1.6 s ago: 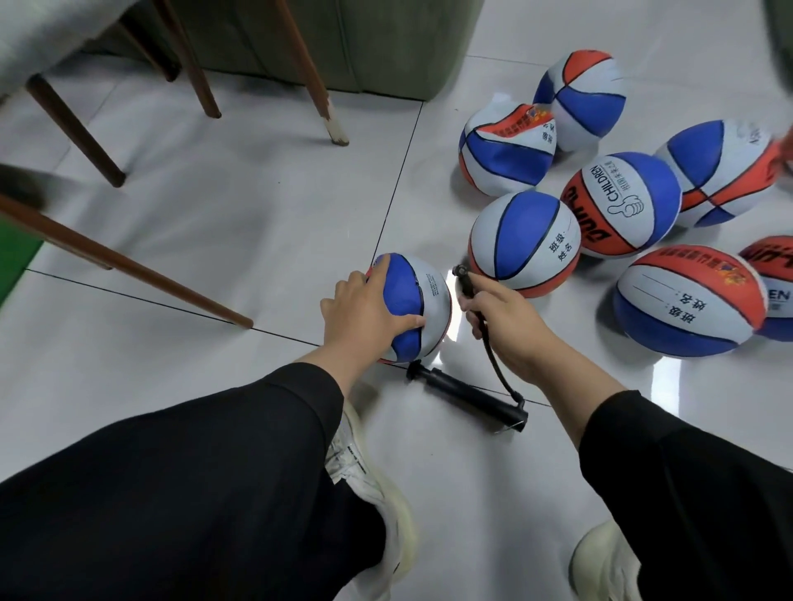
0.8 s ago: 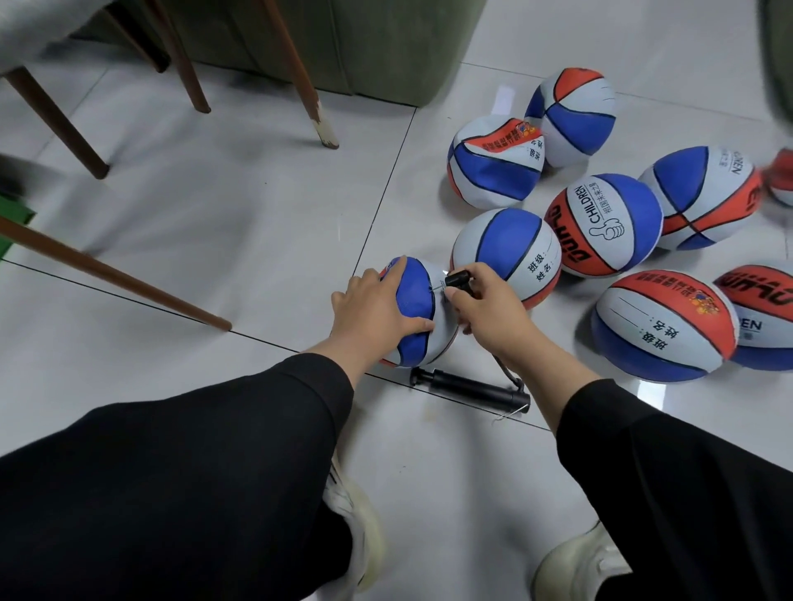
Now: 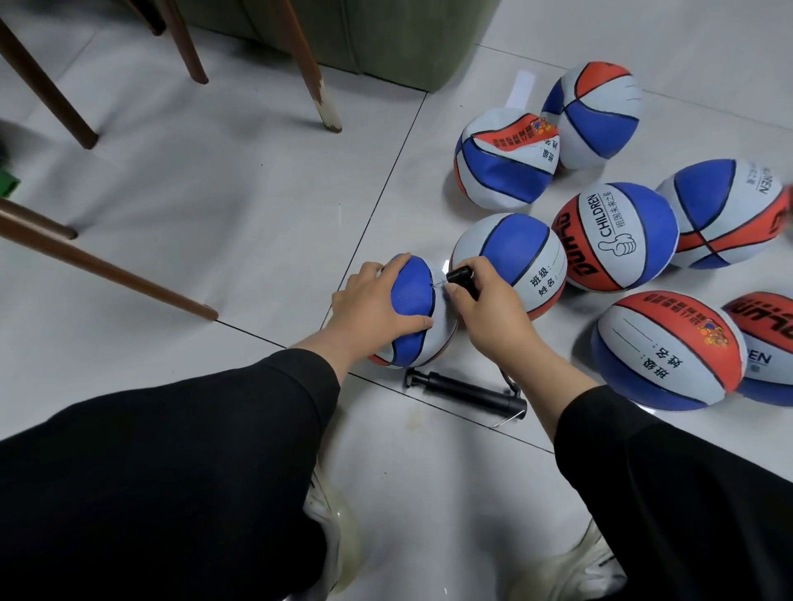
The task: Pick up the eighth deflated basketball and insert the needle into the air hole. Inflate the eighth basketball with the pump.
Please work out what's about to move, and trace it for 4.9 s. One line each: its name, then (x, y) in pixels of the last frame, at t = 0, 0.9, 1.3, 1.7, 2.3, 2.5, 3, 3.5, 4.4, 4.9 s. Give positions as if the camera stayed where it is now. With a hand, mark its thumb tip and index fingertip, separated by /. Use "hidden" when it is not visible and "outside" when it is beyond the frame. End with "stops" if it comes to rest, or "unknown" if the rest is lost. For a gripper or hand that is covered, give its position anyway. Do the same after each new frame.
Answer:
red, white and blue basketball: (409, 312) (405, 306) (402, 307) (397, 306) (395, 302) (401, 306) (411, 325) (415, 334) (423, 348) (423, 348)
black hand pump with hose: (468, 393) (471, 376) (469, 380) (465, 374) (459, 371) (468, 376) (488, 382) (478, 401) (579, 374) (547, 283)
left hand: (432, 319)/(406, 252) (429, 315)/(408, 254) (426, 325)/(401, 257) (424, 323)/(395, 256) (420, 318)/(393, 253) (425, 312)/(398, 254) (407, 341)/(405, 289) (412, 344)/(403, 295) (512, 354)/(495, 380) (577, 271)/(580, 290)
right hand: (451, 280)/(456, 277) (430, 283)/(434, 289) (427, 293)/(429, 297) (428, 289)/(431, 296) (416, 295)/(424, 303) (448, 277)/(445, 285) (467, 397)/(482, 360) (470, 413)/(474, 398) (553, 392)/(560, 376) (560, 342)/(557, 281)

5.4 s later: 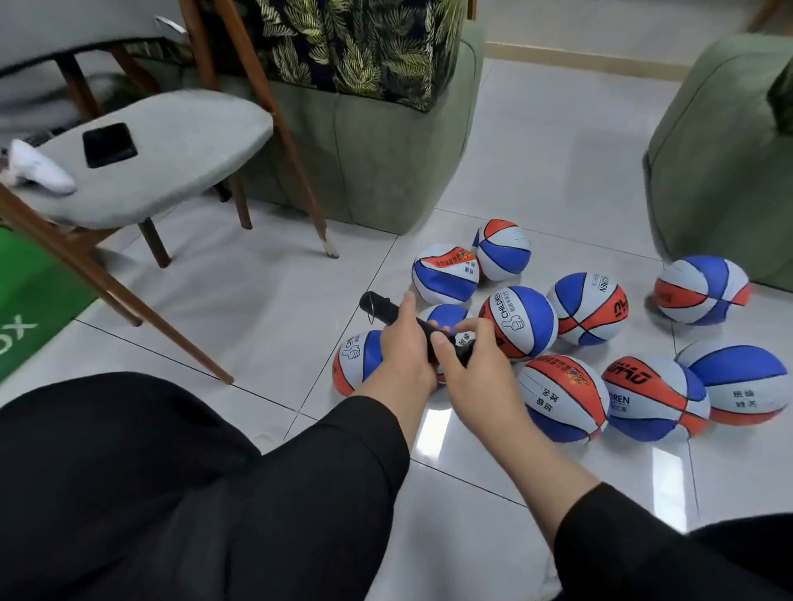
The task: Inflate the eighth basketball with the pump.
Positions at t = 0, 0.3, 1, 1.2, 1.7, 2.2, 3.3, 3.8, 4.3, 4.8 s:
black hand pump with hose: (415, 327) (395, 334) (405, 335) (386, 327) (405, 349) (371, 353) (388, 353) (398, 369) (401, 365) (383, 354)
left hand: (415, 293)/(429, 314) (391, 304)/(392, 313) (410, 308)/(415, 325) (377, 299)/(376, 309) (406, 324)/(413, 339) (352, 326)/(356, 334) (372, 322)/(379, 332) (390, 339)/(395, 348) (390, 336)/(397, 345) (373, 323)/(377, 333)
right hand: (435, 333)/(453, 338) (442, 349)/(448, 351) (437, 328)/(431, 345) (446, 322)/(441, 338) (457, 341)/(446, 362) (451, 348)/(442, 373) (455, 342)/(446, 366) (439, 360)/(435, 380) (457, 354)/(452, 376) (448, 354)/(442, 380)

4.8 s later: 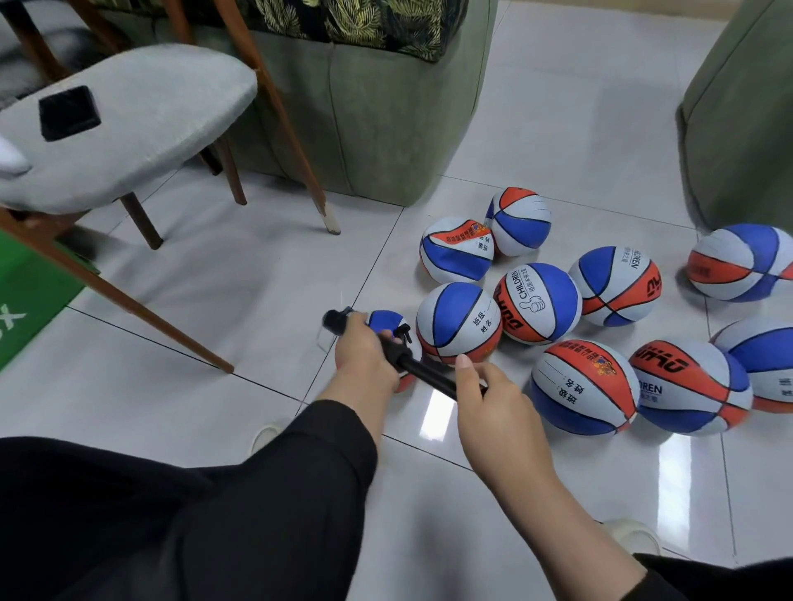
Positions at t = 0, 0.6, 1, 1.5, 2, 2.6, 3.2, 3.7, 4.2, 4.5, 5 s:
black hand pump with hose: (390, 351) (418, 359) (381, 338) (421, 347) (379, 339) (424, 335) (414, 354) (417, 341) (405, 341) (430, 343) (384, 344)
left hand: (378, 314)/(383, 325) (417, 331)/(435, 343) (360, 300)/(365, 310) (419, 320)/(434, 336) (361, 305)/(366, 315) (422, 302)/(432, 317) (399, 311)/(406, 324) (406, 301)/(412, 316) (382, 295)/(390, 305) (419, 305)/(436, 319) (357, 302)/(360, 313)
right hand: (466, 355)/(458, 383) (471, 351)/(459, 372) (474, 343)/(463, 362) (473, 344)/(457, 366) (473, 344)/(464, 363) (475, 339)/(459, 356) (488, 347)/(473, 368) (474, 343)/(461, 355) (490, 341)/(476, 355) (488, 337)/(471, 352) (484, 348)/(472, 364)

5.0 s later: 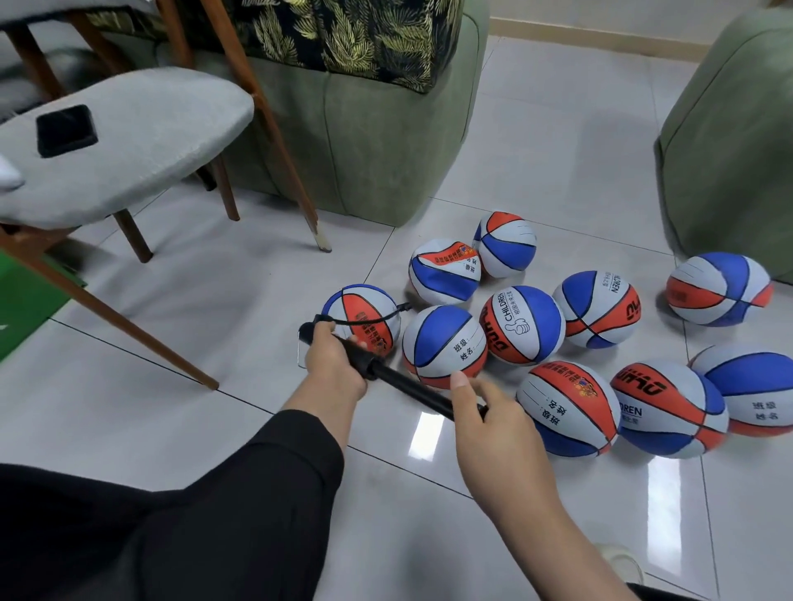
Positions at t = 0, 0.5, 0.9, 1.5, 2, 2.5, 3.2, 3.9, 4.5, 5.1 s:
black hand pump with hose: (369, 364) (409, 368) (372, 371) (407, 362) (371, 364) (408, 364) (375, 354) (407, 354) (385, 352) (392, 355)
left hand: (344, 321)/(347, 332) (398, 330)/(411, 343) (346, 327)/(351, 336) (389, 325)/(403, 338) (345, 319)/(350, 329) (381, 322)/(396, 334) (346, 314)/(351, 325) (392, 314)/(409, 327) (354, 305)/(365, 316) (369, 309)/(380, 324)
right hand: (464, 370)/(453, 385) (465, 358)/(449, 379) (456, 370)/(447, 390) (468, 359)/(451, 386) (468, 361)/(456, 375) (475, 360)/(457, 388) (471, 338)/(460, 366) (459, 344)/(443, 368) (479, 345)/(461, 368) (455, 344)/(445, 371)

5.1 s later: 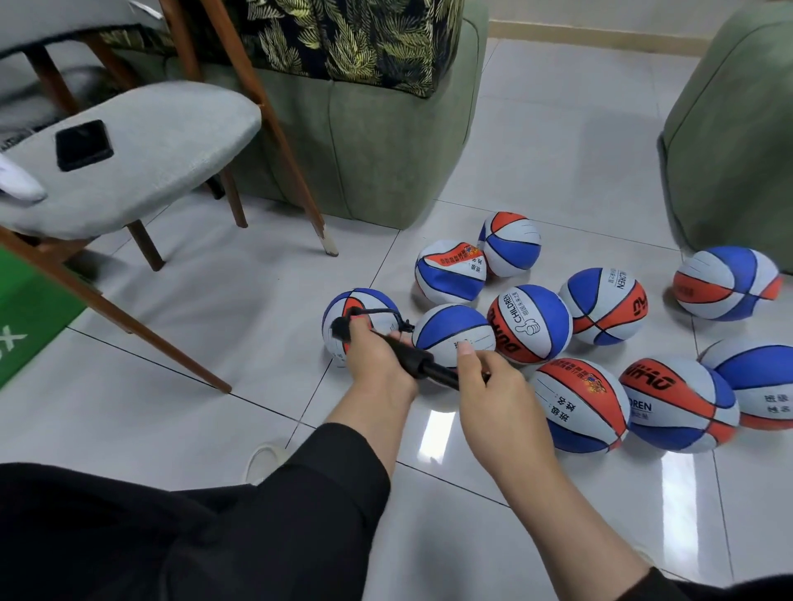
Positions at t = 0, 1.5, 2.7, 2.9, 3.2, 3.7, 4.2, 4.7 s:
black hand pump with hose: (401, 353) (405, 352) (410, 355) (422, 361) (409, 363) (392, 358) (418, 353) (390, 354)
left hand: (378, 309)/(389, 323) (379, 318)/(384, 328) (383, 321)/(393, 331) (406, 323)/(426, 337) (396, 324)/(412, 338) (363, 321)/(370, 332) (406, 320)/(427, 336) (365, 317)/(369, 328)
right hand: (464, 341)/(454, 368) (478, 319)/(470, 332) (480, 327)/(470, 342) (478, 340)/(470, 354) (452, 353)/(449, 372) (487, 342)/(475, 367) (471, 342)/(457, 365) (483, 332)/(472, 366)

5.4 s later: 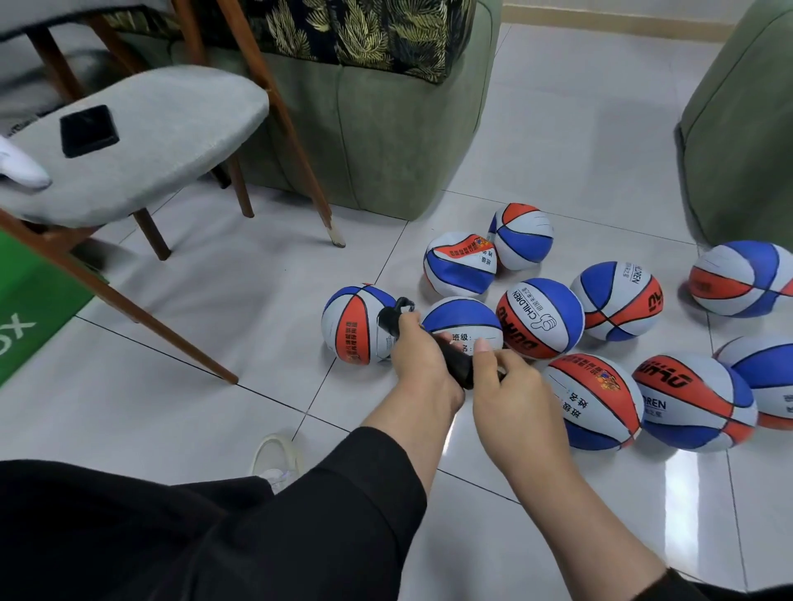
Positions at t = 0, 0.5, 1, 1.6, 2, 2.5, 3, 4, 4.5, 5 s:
red, white and blue basketball: (361, 323) (361, 323) (361, 323) (361, 323) (361, 323) (361, 323) (361, 323) (361, 323) (361, 323) (372, 286)
black hand pump with hose: (434, 348) (403, 351) (433, 346) (398, 334) (409, 335) (412, 335) (422, 340) (424, 346) (407, 343) (431, 320)
left hand: (427, 309)/(445, 326) (375, 313)/(383, 322) (424, 315)/(442, 330) (381, 299)/(387, 311) (386, 288)/(393, 304) (388, 292)/(388, 303) (423, 307)/(432, 321) (425, 324)/(427, 328) (408, 295)/(407, 311) (374, 316)/(341, 293)
right hand: (483, 338)/(471, 367) (500, 332)/(488, 364) (485, 337)/(473, 369) (445, 333)/(443, 340) (468, 322)/(460, 341) (514, 326)/(494, 357) (472, 332)/(458, 356) (468, 350)/(454, 380) (428, 375)/(423, 373) (428, 332)/(435, 350)

